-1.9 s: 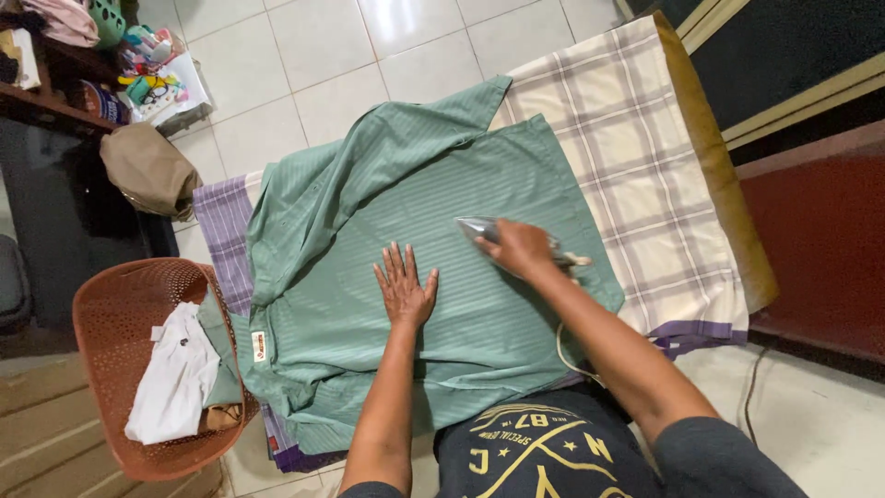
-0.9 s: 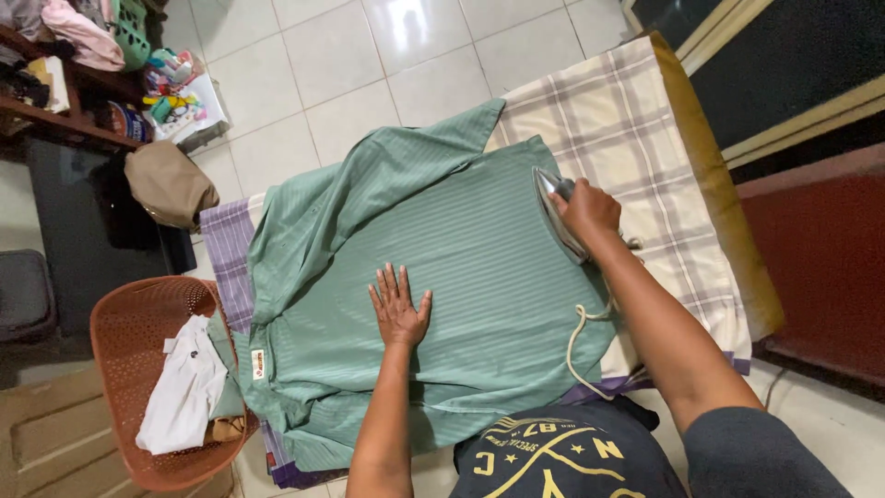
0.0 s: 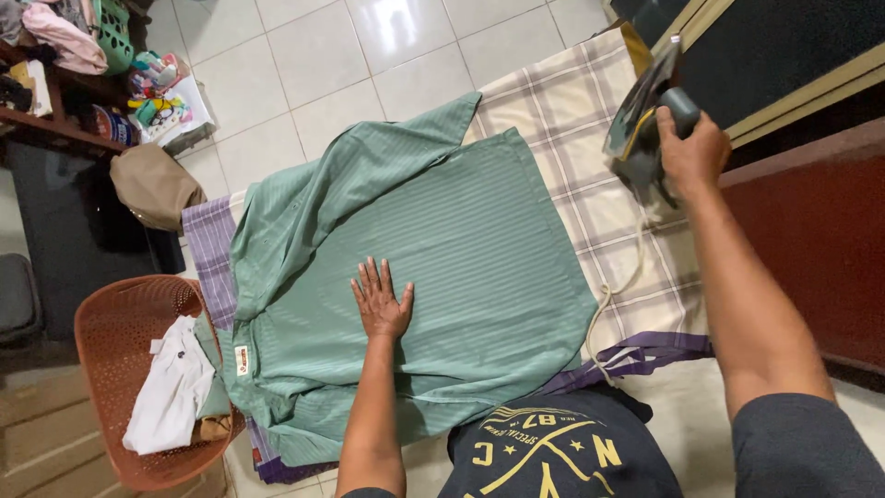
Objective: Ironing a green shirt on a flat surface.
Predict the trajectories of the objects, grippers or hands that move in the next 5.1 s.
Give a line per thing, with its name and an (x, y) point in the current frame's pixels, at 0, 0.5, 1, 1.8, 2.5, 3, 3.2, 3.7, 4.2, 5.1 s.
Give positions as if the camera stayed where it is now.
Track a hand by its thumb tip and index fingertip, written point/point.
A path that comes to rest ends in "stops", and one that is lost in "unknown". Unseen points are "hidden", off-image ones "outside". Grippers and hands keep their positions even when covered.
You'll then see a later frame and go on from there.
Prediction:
green striped shirt: (405, 271) (405, 271) (405, 271) (405, 271) (418, 285) (419, 283) (417, 279) (411, 271) (405, 285) (402, 270)
grey clothes iron: (650, 122) (648, 178) (665, 189) (670, 178) stops
left hand: (409, 284)/(381, 259) (409, 285)/(380, 261) (427, 325)/(398, 300) (262, 384)/(234, 384) (264, 375)/(252, 376) (269, 401)/(279, 404) (237, 383)/(253, 376) (275, 399)/(284, 401) (227, 393)/(242, 379) (351, 411)/(338, 395)
right hand: (658, 109)/(679, 120) (655, 187)/(663, 195) (655, 222)/(689, 213) (625, 334)/(632, 316) (554, 376)/(572, 402) (553, 369)/(556, 382) (563, 336)/(555, 351) (516, 352)/(524, 357) (503, 352)/(515, 367) (465, 401)/(455, 388)

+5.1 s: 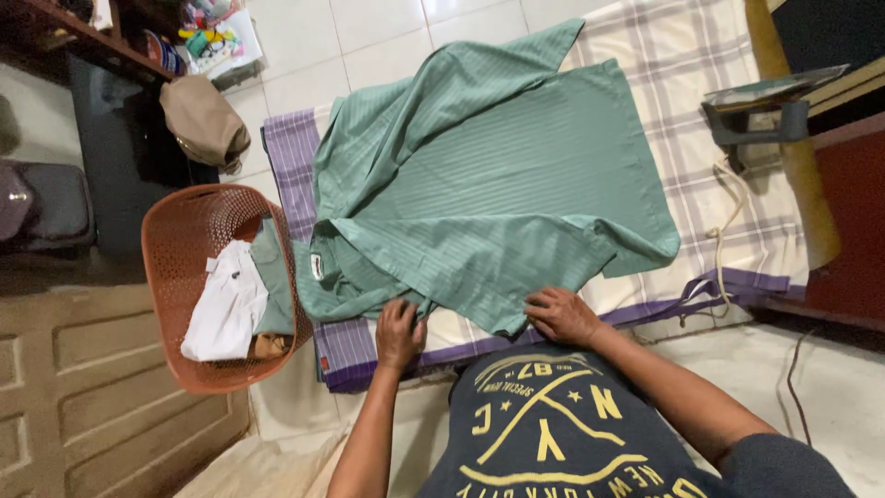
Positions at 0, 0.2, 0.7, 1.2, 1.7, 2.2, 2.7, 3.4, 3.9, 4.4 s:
left hand: (423, 325)/(413, 308) (419, 324)/(416, 309) (414, 342)/(414, 329) (411, 353)/(411, 338) (413, 374)/(410, 366) (342, 281)/(316, 271) (355, 242)/(341, 234) (360, 188)/(339, 172) (358, 233)/(344, 236) (338, 246)/(324, 255)
right hand: (535, 325)/(526, 312) (533, 309)/(530, 303) (604, 167)/(603, 174) (597, 237)/(605, 235) (641, 259)/(659, 255) (624, 267)/(628, 258) (681, 258)/(688, 262) (578, 210)/(588, 173) (648, 137)/(657, 138) (636, 145)/(646, 144)

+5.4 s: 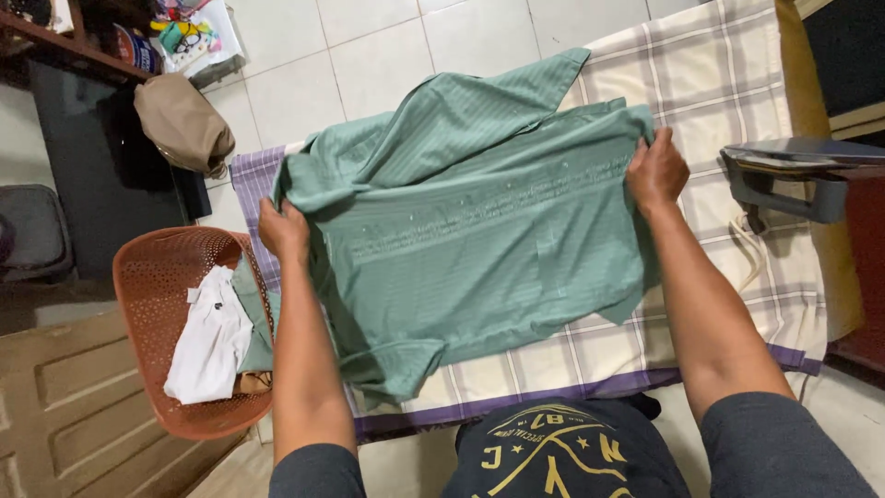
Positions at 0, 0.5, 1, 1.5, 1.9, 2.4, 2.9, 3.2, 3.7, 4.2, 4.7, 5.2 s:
green striped shirt: (463, 224) (466, 235) (476, 246) (470, 258) (470, 255) (473, 256) (480, 262) (474, 257) (479, 254) (492, 236) (477, 218) (481, 208)
left hand: (286, 198)/(275, 205) (275, 278)/(271, 284) (433, 393)/(416, 361) (410, 379)/(402, 366) (412, 382)/(405, 365) (408, 395)/(402, 375) (424, 415)/(410, 392) (419, 408)/(417, 386) (424, 428)/(409, 419) (344, 207)/(337, 217) (433, 150)/(424, 145) (431, 125)/(422, 103)
right hand: (639, 139)/(656, 134) (651, 221)/(663, 239) (680, 250)/(677, 245) (662, 219)/(678, 219) (625, 288)/(637, 302) (685, 307)/(700, 311) (664, 329)/(679, 335) (620, 341)/(635, 329) (679, 339)/(689, 336) (658, 105)/(663, 106) (590, 89)/(593, 80) (591, 68)/(608, 46)

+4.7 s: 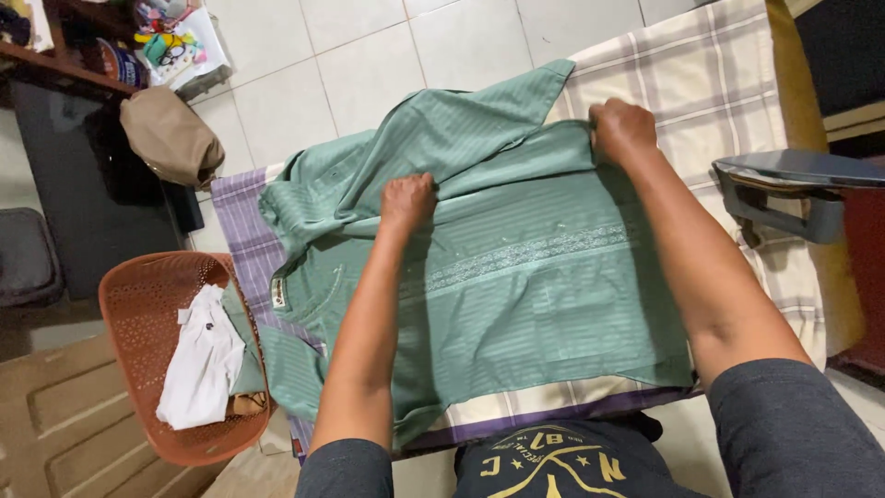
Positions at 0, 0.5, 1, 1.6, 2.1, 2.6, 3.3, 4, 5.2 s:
green striped shirt: (477, 260) (481, 255) (471, 262) (462, 264) (460, 266) (473, 276) (480, 294) (482, 317) (484, 314)
left hand: (432, 190)/(423, 186) (429, 173)/(419, 152) (323, 252)/(278, 234) (293, 242)/(272, 245) (296, 314)/(289, 324) (328, 359)/(327, 374) (347, 409)/(338, 413) (447, 438)/(434, 421) (458, 452)/(450, 442)
right hand: (594, 131)/(597, 122) (595, 112)/(612, 90) (624, 194)/(650, 191) (625, 196)/(642, 194) (628, 221)/(646, 224) (655, 270)/(681, 277) (671, 319)/(696, 322) (677, 348)/(701, 352) (690, 360)/(703, 364)

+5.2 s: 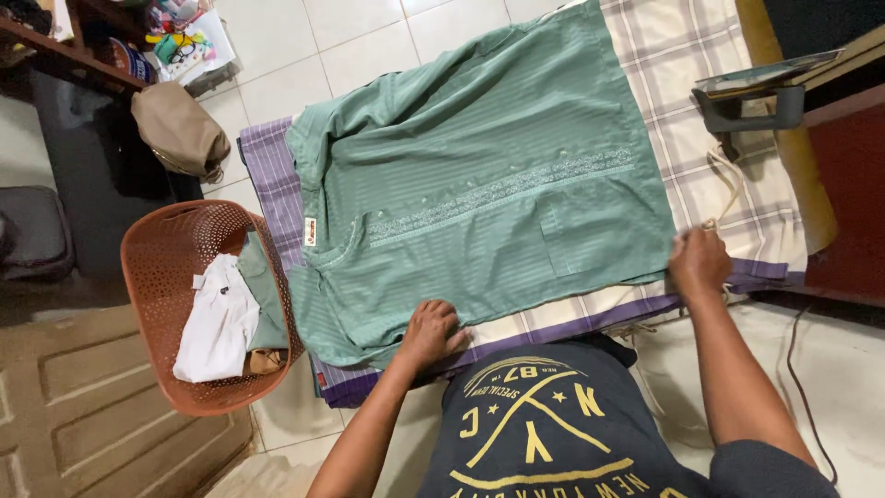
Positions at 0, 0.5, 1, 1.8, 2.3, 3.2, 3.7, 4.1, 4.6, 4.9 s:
grey clothes iron: (755, 97) (755, 97) (755, 97) (755, 97) (755, 97) (743, 159) (624, 233) (633, 196) (626, 177) (634, 218)
left hand: (462, 334)/(454, 327) (502, 266)/(498, 229) (504, 245)/(496, 211) (469, 251)/(447, 223) (526, 249)/(522, 244) (546, 259)/(541, 264) (551, 260)/(547, 268) (550, 260)/(545, 268) (543, 225)/(541, 237) (542, 227)/(537, 239)
right hand: (672, 237)/(684, 240) (541, 244)/(544, 212) (543, 194)/(543, 166) (496, 255)/(491, 223) (717, 166)/(728, 164) (751, 154)/(762, 142) (617, 228)/(639, 224) (629, 180)/(653, 178) (628, 156)/(656, 154) (634, 202)/(663, 200)

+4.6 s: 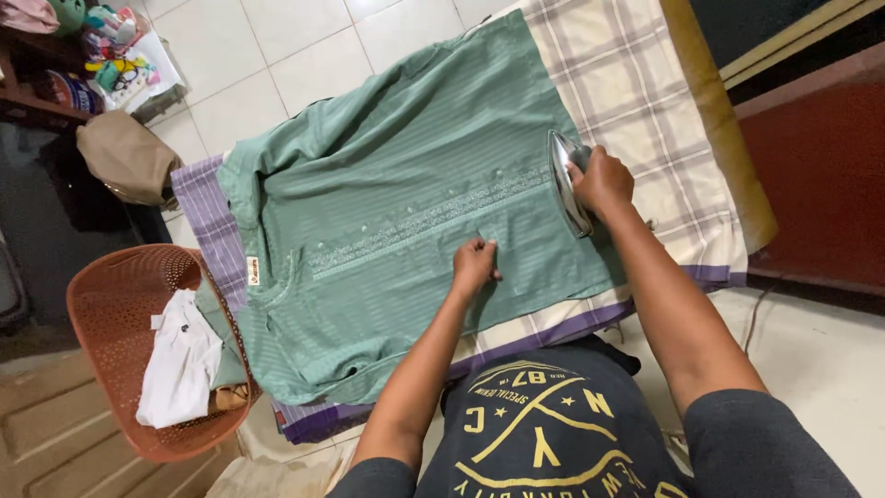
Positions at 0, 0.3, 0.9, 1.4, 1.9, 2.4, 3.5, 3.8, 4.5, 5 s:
grey clothes iron: (573, 183) (583, 226) (569, 172) (566, 246) (539, 215) (575, 192) (543, 244) (520, 245) (501, 275) (591, 252)
left hand: (495, 240)/(494, 252) (493, 242)/(491, 255) (492, 242)/(490, 253) (492, 244)/(490, 259) (494, 243)/(492, 257) (498, 241)/(494, 255) (449, 265)/(433, 241) (430, 278)/(411, 246) (429, 279)/(410, 247) (528, 297)/(523, 260)
right hand: (567, 167)/(595, 162) (578, 212)/(606, 206) (565, 155)/(593, 152) (558, 233)/(585, 229) (533, 199)/(557, 190) (570, 176)/(598, 170) (536, 227)/(560, 226) (511, 232)/(533, 224) (494, 257)/(518, 251) (587, 230)/(617, 229)

